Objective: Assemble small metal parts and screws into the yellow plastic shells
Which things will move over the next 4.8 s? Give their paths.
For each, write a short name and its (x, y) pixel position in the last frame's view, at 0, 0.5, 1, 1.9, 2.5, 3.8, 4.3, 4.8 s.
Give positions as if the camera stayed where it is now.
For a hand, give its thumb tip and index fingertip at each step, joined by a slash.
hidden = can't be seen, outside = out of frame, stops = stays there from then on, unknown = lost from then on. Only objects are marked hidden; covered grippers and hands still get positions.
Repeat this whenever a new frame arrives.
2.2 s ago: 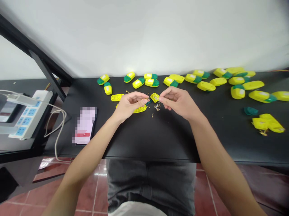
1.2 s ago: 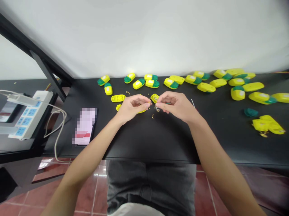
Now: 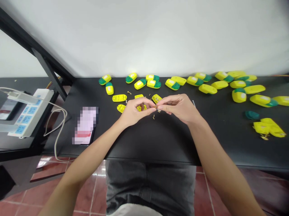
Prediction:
screwdriver with clear purple and red handle: (197, 111) (197, 111) (197, 111) (197, 111) (197, 111) (198, 115) (214, 116) (192, 120)
small brass terminal piece: (156, 107) (156, 107) (156, 108) (155, 107) (157, 111) (162, 117) (163, 126) (163, 127)
left hand: (158, 110)/(154, 108) (158, 110)/(155, 109) (157, 110)/(155, 109) (156, 109)/(155, 109) (157, 113)/(158, 109) (162, 118)/(161, 118) (162, 126)/(162, 128) (161, 127)/(161, 128)
right hand: (156, 109)/(157, 106) (155, 109)/(157, 107) (154, 109)/(156, 108) (153, 107)/(156, 108) (155, 111)/(157, 111) (192, 121)/(198, 116) (218, 120)/(218, 116) (195, 119)/(193, 115)

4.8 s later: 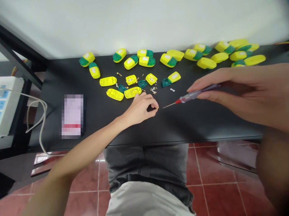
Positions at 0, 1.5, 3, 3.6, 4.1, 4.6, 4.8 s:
screwdriver with clear purple and red handle: (191, 96) (174, 101) (172, 102) stops
right hand: (195, 94)/(191, 91) (182, 98)/(179, 98) (179, 101)/(175, 101) (178, 100)/(174, 101) (178, 101)/(173, 101) (178, 101)/(172, 102) (177, 100)/(169, 105)

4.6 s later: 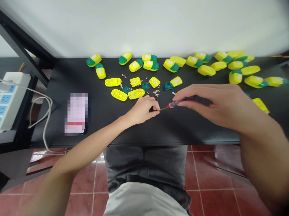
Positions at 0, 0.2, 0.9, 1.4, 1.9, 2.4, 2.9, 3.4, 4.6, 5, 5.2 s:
right hand: (180, 103)/(175, 104) (180, 102)/(172, 106) (181, 101)/(171, 106) (181, 101)/(172, 106) (178, 101)/(170, 103) (179, 102)/(170, 105) (180, 102)/(170, 106) (179, 101)/(175, 103) unknown

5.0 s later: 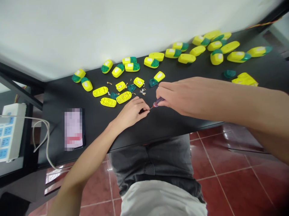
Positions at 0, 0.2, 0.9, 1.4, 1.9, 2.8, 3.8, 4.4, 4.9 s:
screwdriver with clear purple and red handle: (158, 103) (158, 103) (156, 103) (155, 103) (153, 104) (150, 105) (150, 103) hidden hidden
right hand: (163, 104)/(165, 108) (170, 102)/(160, 107) (163, 102)/(159, 106) (161, 97)/(158, 101) (160, 101)/(155, 103) (157, 100)/(147, 98) (159, 99)/(150, 98) (155, 98)/(149, 97) (158, 101)/(149, 98)

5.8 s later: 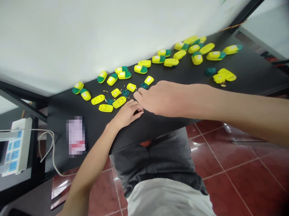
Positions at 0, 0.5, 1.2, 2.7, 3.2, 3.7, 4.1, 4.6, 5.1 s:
screwdriver with clear purple and red handle: hidden (142, 106) hidden hidden (143, 105) (143, 105) (144, 102) (176, 90) (169, 92)
small brass terminal piece: (143, 111) (143, 111) (143, 111) (143, 111) (143, 111) (144, 111) (143, 111) (136, 111) (117, 96)
left hand: (143, 111)/(143, 113) (143, 112)/(143, 112) (143, 112)/(143, 112) (143, 112)/(143, 113) (143, 111)/(143, 113) (143, 112)/(142, 114) (143, 112)/(141, 115) (137, 114)/(135, 114) (117, 96)/(116, 98)
right hand: (148, 100)/(140, 99) (149, 98)/(149, 101) (148, 99)/(145, 100) (148, 100)/(143, 100) (148, 101)/(142, 101) (149, 99)/(147, 101) (152, 95)/(150, 95) (179, 95)/(181, 93) (138, 87)/(139, 87)

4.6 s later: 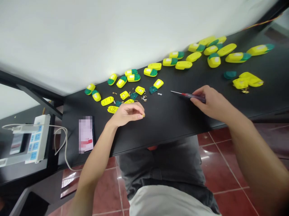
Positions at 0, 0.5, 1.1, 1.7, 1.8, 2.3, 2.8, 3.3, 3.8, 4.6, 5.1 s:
screwdriver with clear purple and red handle: (188, 95) (180, 97) (167, 100) (167, 100) (167, 100) (167, 100) (167, 100) (167, 100) (167, 100) hidden hidden
small brass terminal piece: (144, 115) (126, 100) (120, 94) (115, 91) (115, 91) (116, 92) (115, 91) (115, 92) (114, 91) (114, 92) (128, 99)
left hand: (145, 119)/(143, 118) (126, 100)/(125, 101) (120, 94)/(120, 96) (115, 90)/(115, 92) (115, 90)/(115, 92) (115, 92)/(116, 93) (115, 93)/(117, 93) (115, 93)/(117, 93) (115, 92)/(116, 92) (114, 94)/(117, 93) (128, 99)/(129, 99)
right hand: (191, 100)/(194, 98) (147, 90)/(148, 91) (141, 93)/(142, 94) (142, 93)/(142, 92) (141, 95)/(140, 94) (138, 97)/(134, 95) (141, 95)/(135, 86) (141, 95)/(135, 87) (136, 102)/(132, 100) (131, 95)/(132, 96) (133, 95)/(137, 93)

